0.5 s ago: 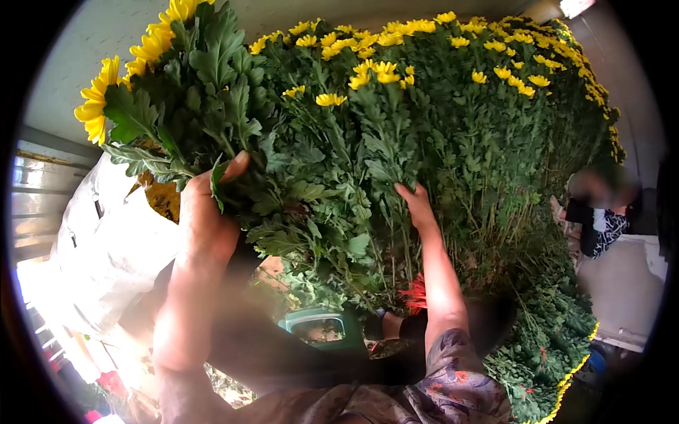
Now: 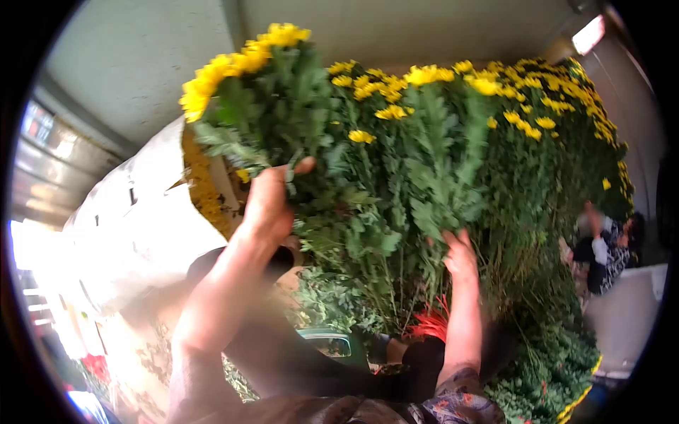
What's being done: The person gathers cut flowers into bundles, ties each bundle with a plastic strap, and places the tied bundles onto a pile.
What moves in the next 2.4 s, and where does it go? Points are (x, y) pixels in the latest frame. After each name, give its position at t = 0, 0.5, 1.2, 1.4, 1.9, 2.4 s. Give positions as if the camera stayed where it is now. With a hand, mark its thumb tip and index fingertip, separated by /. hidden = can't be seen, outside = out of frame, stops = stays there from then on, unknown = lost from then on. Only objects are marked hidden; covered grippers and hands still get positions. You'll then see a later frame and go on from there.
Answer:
bunch of yellow chrysanthemums: (281, 148) (301, 146) (277, 153) (235, 179) (257, 165) (269, 165)
leafy yellow chrysanthemum sprig: (443, 191) (423, 169) (319, 165) hidden hidden hidden
single yellow chrysanthemum stem: (376, 210) (376, 210) (376, 210) (376, 210) (406, 208) (407, 214)
left hand: (301, 156)/(306, 156) (257, 140)/(307, 135) (305, 173)/(301, 155) (234, 161)/(243, 150) (262, 152)/(265, 143) (277, 151)/(278, 144)
right hand: (441, 235)/(440, 221) (387, 242)/(386, 228) (319, 265)/(327, 263) (366, 217)/(362, 223) (402, 225)/(411, 220) (353, 220)/(369, 201)

